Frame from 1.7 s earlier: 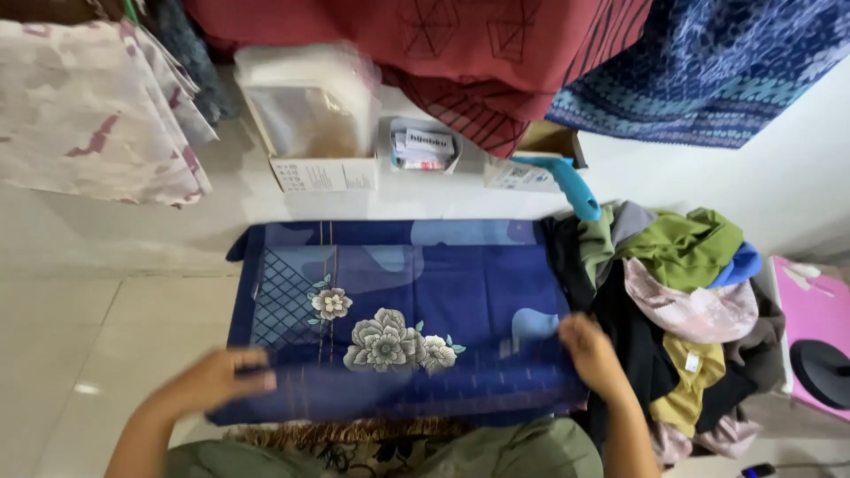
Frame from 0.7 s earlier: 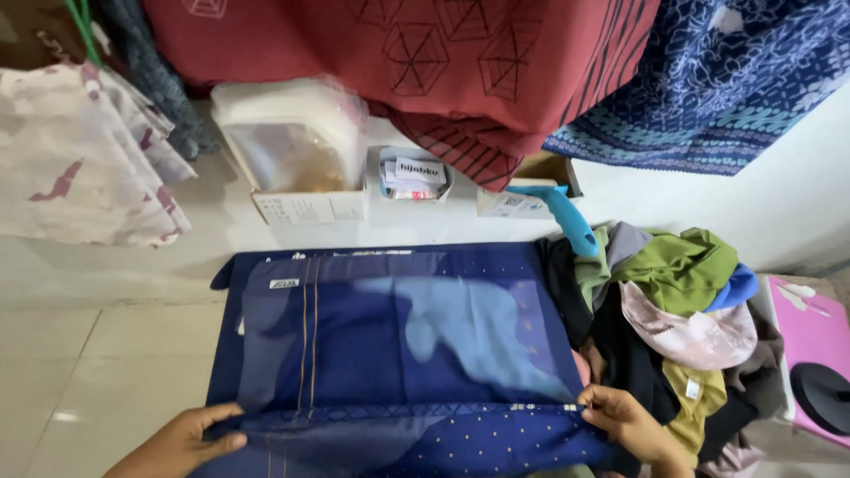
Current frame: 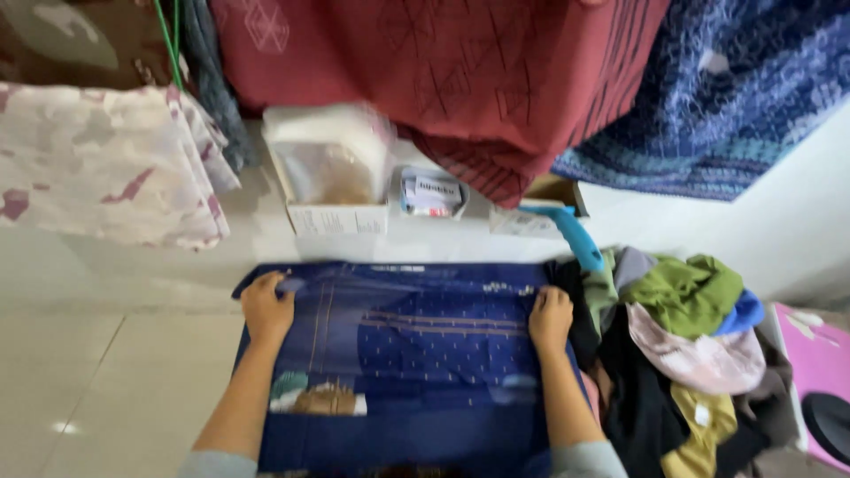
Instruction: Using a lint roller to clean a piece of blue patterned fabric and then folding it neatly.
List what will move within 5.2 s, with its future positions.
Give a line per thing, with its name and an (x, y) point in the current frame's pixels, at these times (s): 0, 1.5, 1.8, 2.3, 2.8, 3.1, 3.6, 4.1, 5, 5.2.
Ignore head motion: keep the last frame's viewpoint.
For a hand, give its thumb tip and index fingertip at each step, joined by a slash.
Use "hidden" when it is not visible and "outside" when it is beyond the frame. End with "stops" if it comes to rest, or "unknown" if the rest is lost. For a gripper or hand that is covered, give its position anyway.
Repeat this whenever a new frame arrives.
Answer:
blue patterned floral scarf: (409, 339) outside outside (413, 372) (412, 357) (409, 359) (412, 401) (420, 424) (417, 402) (417, 402)
blue-handled lint roller: (563, 220) (563, 220) (563, 220) (563, 220) (563, 220) (563, 220) (563, 220) (563, 220) (554, 253) (379, 440)
left hand: (288, 284)/(284, 277) outside outside/(223, 450) (272, 281)/(269, 291) (286, 282)/(276, 290) (288, 284)/(271, 291) (236, 421)/(229, 411) (259, 456)/(251, 434) (246, 442)/(248, 426) (254, 427)/(263, 413)
right hand: (541, 294)/(544, 292) (596, 458)/(596, 449) (627, 428)/(621, 424) (567, 271)/(570, 271) (546, 275)/(548, 274) (541, 277)/(544, 273) (580, 445)/(597, 457) (588, 453)/(598, 442) (567, 303)/(581, 282) outside/(406, 444)

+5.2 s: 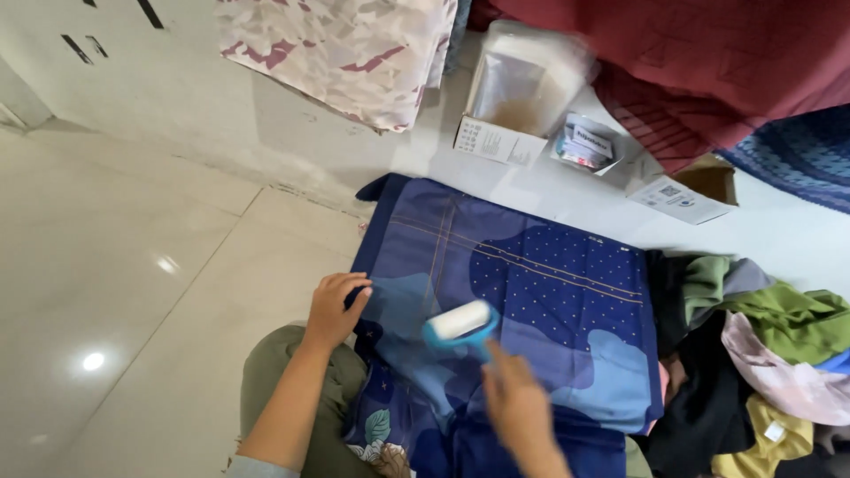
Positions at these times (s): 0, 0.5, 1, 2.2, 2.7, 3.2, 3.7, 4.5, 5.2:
blue-handled lint roller: (466, 332) (394, 199) (484, 346) (522, 352) (515, 235) (562, 379) (558, 240) (600, 264) (632, 420)
left hand: (370, 289)/(373, 284) (366, 295)/(366, 283) (396, 276)/(396, 270) (425, 279)/(417, 254) (423, 278)/(415, 251) (424, 282)/(417, 254) (420, 281)/(414, 252) stops
right hand: (486, 374)/(489, 341) (398, 220)/(401, 203) (486, 394)/(491, 364) (520, 391)/(532, 360) (512, 257)/(522, 239) (559, 424)/(573, 393) (558, 263)/(565, 245) (600, 289)/(608, 271) (632, 465)/(648, 437)

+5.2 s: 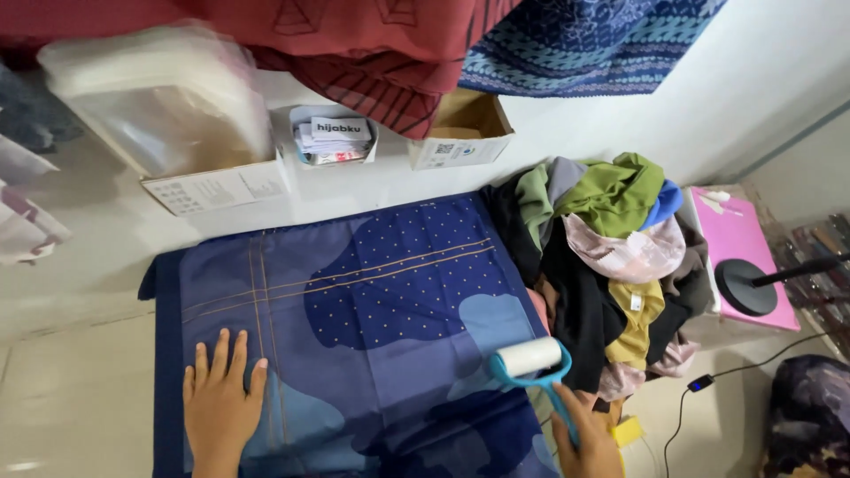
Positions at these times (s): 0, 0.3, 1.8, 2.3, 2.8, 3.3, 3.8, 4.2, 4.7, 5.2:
blue patterned floral scarf: (359, 345) (359, 345) (369, 374) (383, 379) (387, 381) (383, 378) (373, 383) (376, 386) (374, 344) (365, 313)
blue-handled lint roller: (534, 368) (481, 251) (493, 144) stops
left hand: (263, 364)/(242, 333) (260, 365)/(239, 333) (163, 419)/(194, 419) (225, 467)/outside (225, 471)/(203, 458) outside outside outside/(174, 476) (153, 265)/(147, 268) (197, 253)/(190, 259)
right hand: (549, 414)/(551, 379) (492, 283)/(495, 260) (506, 148)/(512, 117) (544, 344)/(542, 346) (531, 358)/(528, 360) (527, 361)/(527, 351) (547, 357)/(550, 332) (551, 356)/(550, 352) (519, 195)/(520, 197) (483, 204)/(487, 205)

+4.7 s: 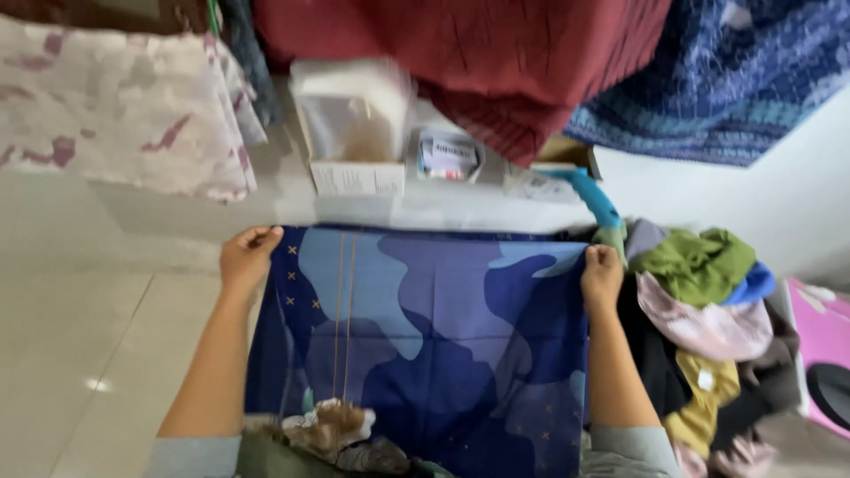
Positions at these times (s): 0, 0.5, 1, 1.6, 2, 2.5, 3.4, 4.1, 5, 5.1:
blue patterned floral scarf: (432, 345) (428, 310) (430, 325) stops
blue-handled lint roller: (584, 187) (584, 187) (584, 187) (587, 179) (375, 346) (330, 272) (382, 240) (452, 298) (516, 340) (507, 287)
left hand: (281, 230)/(274, 232) (307, 232)/(299, 237) (273, 255)/(270, 250) (296, 351)/(290, 358) (281, 347)/(269, 336) (277, 353)/(274, 344) (348, 308)/(336, 279) stops
right hand: (594, 244)/(594, 246) (557, 245)/(560, 247) (601, 230)/(592, 229) (595, 235)/(617, 207) (394, 384)/(387, 356) (338, 301)/(333, 278) (378, 272)/(383, 247) (451, 334)/(454, 311) (517, 381)/(526, 350) (508, 320)/(514, 294)

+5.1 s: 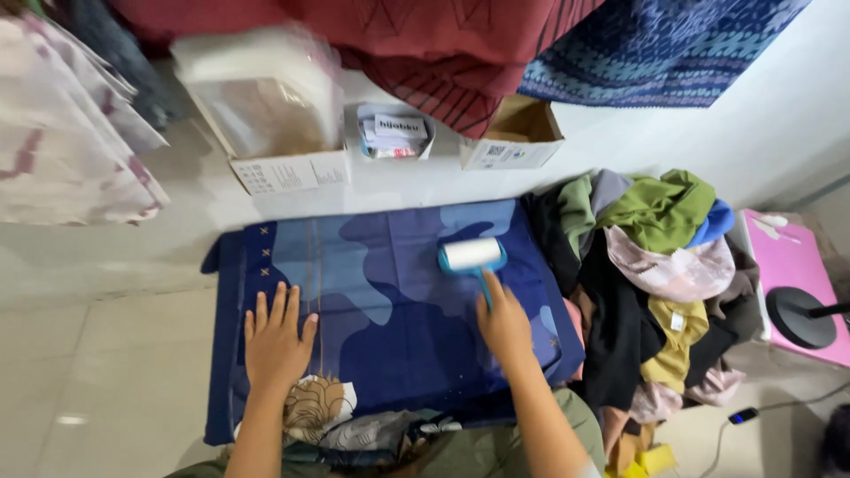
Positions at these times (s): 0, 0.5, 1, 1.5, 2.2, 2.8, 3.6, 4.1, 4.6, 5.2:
blue-handled lint roller: (475, 262) (501, 320) (551, 389) (508, 249) (559, 372) (523, 130) (544, 150) stops
left hand: (314, 316)/(295, 287) (312, 318)/(291, 287) (314, 318)/(294, 288) (312, 318)/(292, 287) (309, 317)/(290, 289) (309, 312)/(289, 284) (232, 426)/(224, 443) (253, 430)/(222, 467) (196, 328)/(203, 325) (249, 257)/(247, 247)
right hand: (480, 297)/(484, 270) (512, 368)/(514, 336) (576, 420)/(568, 390) (515, 280)/(521, 256) (574, 419)/(578, 386) (532, 166)/(540, 137) (548, 366)/(551, 377) (554, 375)/(557, 373) (593, 259)/(594, 255) (532, 219)/(531, 214)

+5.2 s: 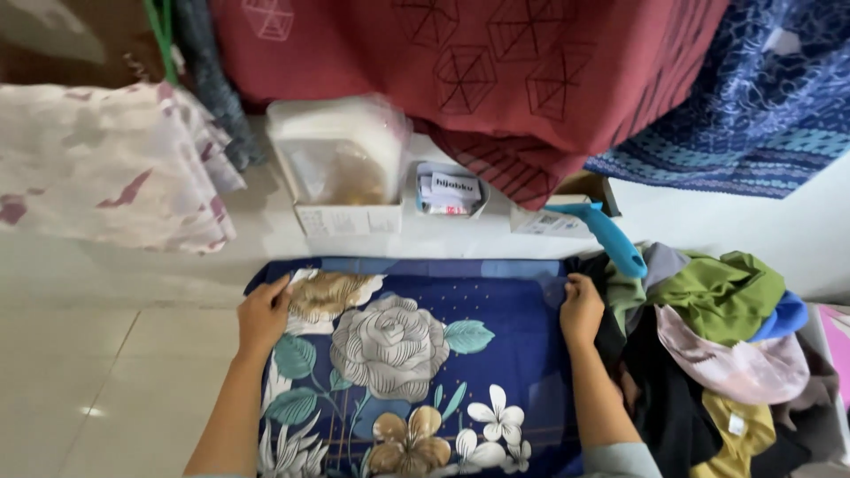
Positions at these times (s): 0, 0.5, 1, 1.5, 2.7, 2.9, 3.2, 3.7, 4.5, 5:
blue-handled lint roller: (595, 223) (595, 223) (582, 200) (347, 410) (374, 292) (372, 287) (422, 429) (424, 289) (497, 410) (478, 338)
left hand: (290, 290)/(289, 279) (272, 299)/(266, 286) (267, 373)/(269, 360) (264, 385)/(264, 369) (335, 367)/(329, 336) (336, 366)/(330, 337) (341, 362)/(336, 333) (335, 371)/(329, 338) stops
right hand: (571, 283)/(570, 277) (609, 268)/(612, 280) (589, 225)/(599, 197) (370, 453)/(361, 421) (375, 335)/(383, 299) (370, 329)/(378, 298) (427, 407)/(427, 364) (423, 326)/(429, 298) (497, 453)/(500, 411) (478, 381)/(486, 349)

